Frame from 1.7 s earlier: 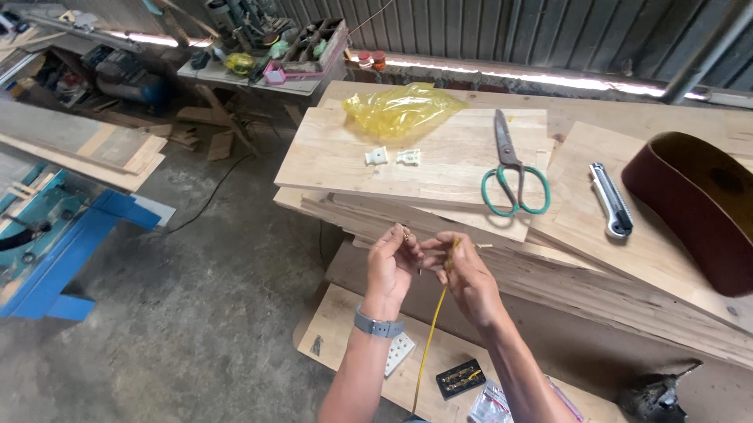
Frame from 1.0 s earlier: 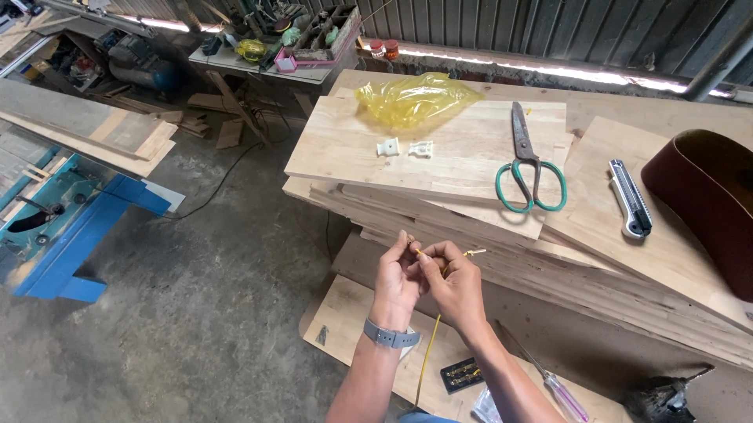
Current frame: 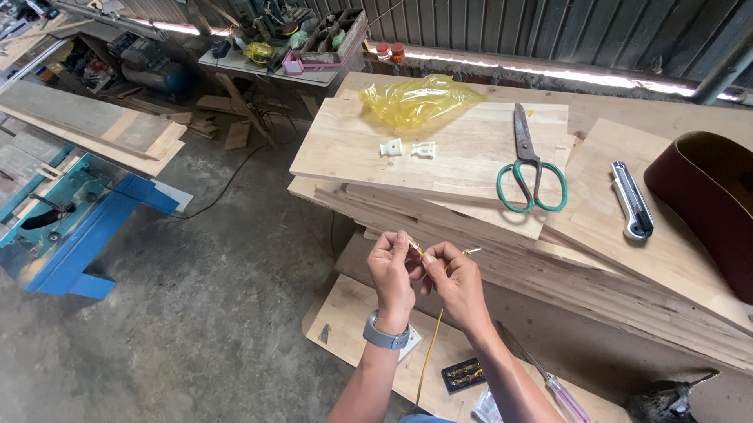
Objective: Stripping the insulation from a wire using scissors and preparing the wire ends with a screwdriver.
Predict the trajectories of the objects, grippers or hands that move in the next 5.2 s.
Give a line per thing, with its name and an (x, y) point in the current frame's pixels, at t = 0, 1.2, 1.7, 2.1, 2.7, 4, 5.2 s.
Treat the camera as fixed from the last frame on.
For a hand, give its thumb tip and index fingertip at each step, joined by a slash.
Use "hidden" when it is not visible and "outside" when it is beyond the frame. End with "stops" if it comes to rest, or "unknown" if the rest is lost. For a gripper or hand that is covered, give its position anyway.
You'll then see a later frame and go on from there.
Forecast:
yellow electrical wire: (438, 324) (433, 333) (434, 320) (432, 315) (432, 316) (426, 332) (414, 308)
small brass plug pin: (412, 243) (420, 246) (430, 238) (433, 239) (440, 237) (441, 246) (411, 239)
left hand: (401, 231)/(410, 247) (420, 238)/(430, 252) (426, 236)/(434, 244) (430, 235)/(435, 242) (438, 231)/(442, 240) (440, 256)/(443, 262) (407, 238)/(413, 247)
right hand: (425, 255)/(419, 262) (438, 259)/(431, 263) (443, 250)/(441, 255) (448, 250)/(442, 253) (443, 246)/(439, 251) (450, 250)/(447, 260) (413, 299)/(434, 249)

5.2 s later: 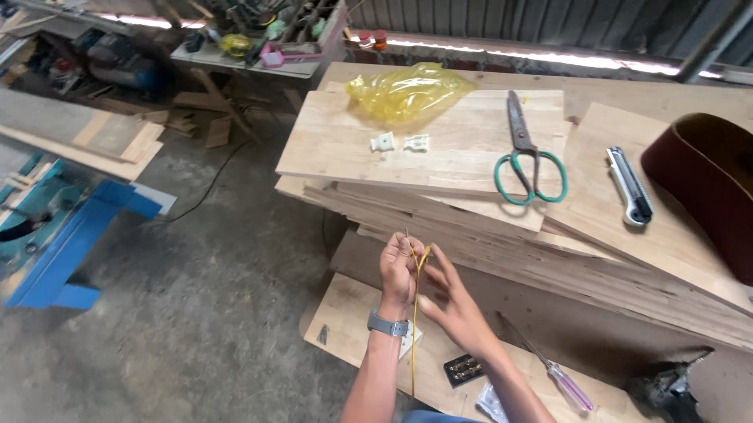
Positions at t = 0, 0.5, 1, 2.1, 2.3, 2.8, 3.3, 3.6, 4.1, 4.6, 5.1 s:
yellow electrical wire: (415, 308) (393, 316) (396, 318) (404, 316) (404, 315) (403, 314) (405, 316) (404, 314) (389, 324) (395, 323) (414, 328)
purple-handled screwdriver: (548, 364) (535, 355) (523, 347) (505, 297) (504, 294) (503, 292) (512, 294) (505, 293) (521, 292) (525, 292) (531, 310)
small brass plug pin: (408, 236) (368, 230) (374, 231) (393, 238) (392, 238) (391, 237) (393, 238) (393, 237) (397, 246) (400, 246) (422, 256)
left hand: (404, 235)/(410, 244) (372, 233)/(370, 249) (378, 235)/(376, 251) (392, 243)/(392, 257) (391, 243)/(394, 253) (390, 242)/(391, 250) (391, 239)/(393, 250) (391, 241)/(389, 250) (394, 246)/(389, 263) (395, 248)/(393, 263) (417, 254)/(413, 269)

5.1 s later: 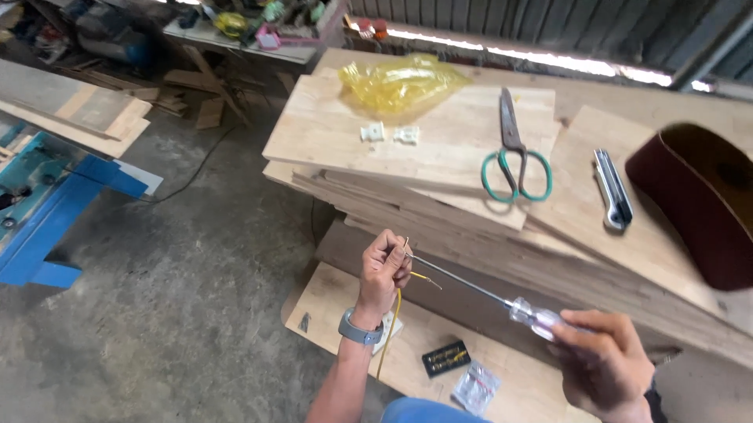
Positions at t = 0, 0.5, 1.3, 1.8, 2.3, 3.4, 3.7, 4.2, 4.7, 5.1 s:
yellow electrical wire: (394, 317) (388, 415) outside outside outside (529, 353) (542, 356) (582, 373) stops
purple-handled screwdriver: (509, 305) (507, 379) outside outside (550, 389) (580, 393) (568, 390) (554, 385) (544, 383) (561, 376)
small brass plug pin: (407, 247) (396, 316) (393, 382) (457, 386) (547, 353) (599, 315) (591, 317) (585, 330) (538, 266) (542, 263)
left hand: (402, 245)/(397, 260) (393, 316)/(387, 331) (390, 381)/(378, 396) (456, 388)/(444, 401) (543, 356)/(536, 363) (516, 289)/(514, 278) (543, 306)/(540, 275) (595, 327)/(605, 330) (536, 269)/(542, 266) (543, 264)/(549, 262)
right hand: (557, 336)/(559, 333) outside/(562, 405) outside outside (566, 421)/(571, 410) (600, 308)/(589, 309) (591, 312)/(583, 310) (574, 332)/(560, 338) (548, 400)/(562, 394) (576, 412)/(560, 381)

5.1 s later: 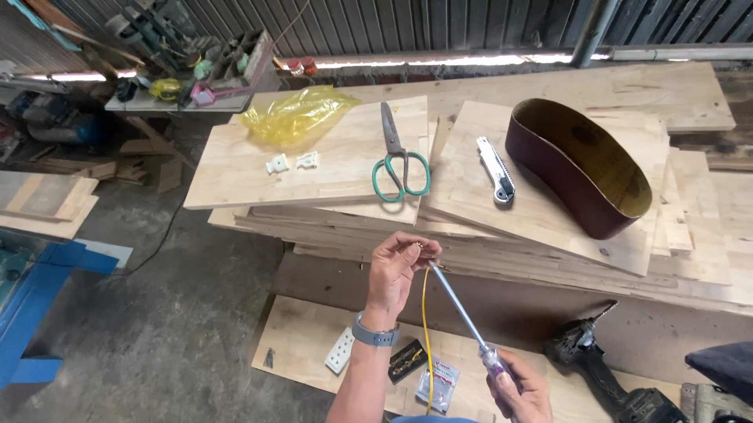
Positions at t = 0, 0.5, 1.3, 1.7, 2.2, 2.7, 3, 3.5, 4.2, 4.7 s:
purple-handled screwdriver: (482, 345) (479, 344) (486, 347) (485, 363) (501, 354) (502, 352) (486, 356) (472, 377) (482, 334) (483, 330)
small brass plug pin: (420, 247) (418, 256) (421, 259) (425, 268) (418, 265) (408, 268) (403, 271) (410, 281) (405, 282) (414, 288)
left hand: (420, 247)/(425, 244) (418, 256)/(422, 256) (422, 257)/(427, 260) (427, 265)/(432, 271) (418, 264)/(424, 267) (408, 268)/(412, 268) (404, 270)/(408, 270) (412, 280)/(413, 284) (407, 283)/(402, 275) (418, 290)/(414, 285)
right hand: (498, 375)/(486, 350) (496, 373)/(482, 352) (495, 374)/(497, 352) (487, 386)/(480, 352) (534, 383)/(545, 361) (525, 385)/(539, 366) (504, 400)/(500, 378) (478, 399)/(470, 406) (466, 357)/(467, 355) (455, 344)/(463, 356)

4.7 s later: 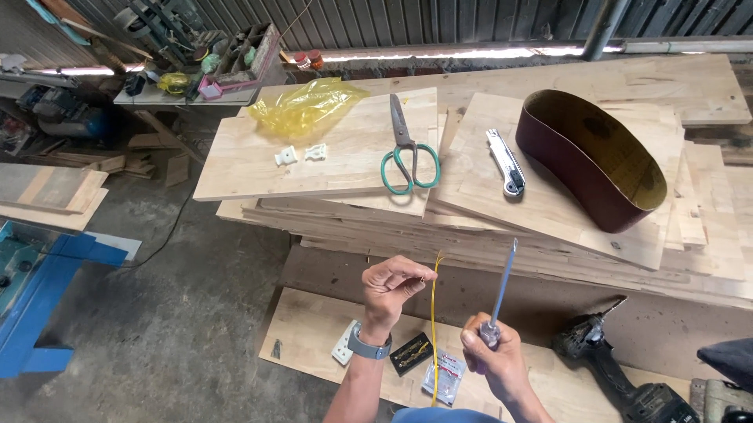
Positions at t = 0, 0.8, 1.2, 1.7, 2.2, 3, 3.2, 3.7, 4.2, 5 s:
purple-handled screwdriver: (492, 322) (488, 283) (504, 286) (502, 290) (504, 286) outside outside (558, 420) stops
small brass plug pin: (424, 280) (456, 284) (464, 285) (462, 294) (471, 296) (527, 361) (525, 362) stops
left hand: (427, 281)/(423, 276) (457, 287)/(454, 282) (462, 282)/(464, 282) (455, 289)/(455, 302) (467, 298)/(479, 291) (524, 358)/(520, 359) (522, 359)/(519, 360) (522, 372)/(521, 363) stops
right hand: (463, 336)/(471, 347) (459, 298)/(450, 287) (466, 297)/(465, 297) (464, 303)/(464, 310) (474, 306)/(478, 312) outside outside outside outside outside

